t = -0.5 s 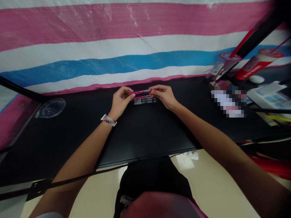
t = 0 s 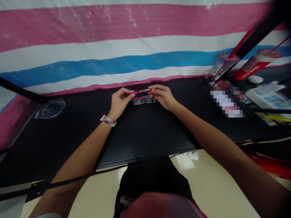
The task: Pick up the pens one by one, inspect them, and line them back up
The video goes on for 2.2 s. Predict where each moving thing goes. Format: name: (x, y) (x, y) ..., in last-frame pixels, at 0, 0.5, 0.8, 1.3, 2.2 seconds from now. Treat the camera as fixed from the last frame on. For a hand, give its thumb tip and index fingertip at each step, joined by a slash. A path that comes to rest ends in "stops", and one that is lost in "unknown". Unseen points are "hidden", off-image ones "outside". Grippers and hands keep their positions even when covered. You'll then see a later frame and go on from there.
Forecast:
right hand: (151, 91)/(149, 88) (156, 87)/(146, 87) (156, 87)/(145, 86) (155, 85)/(145, 84) (156, 84)/(145, 83)

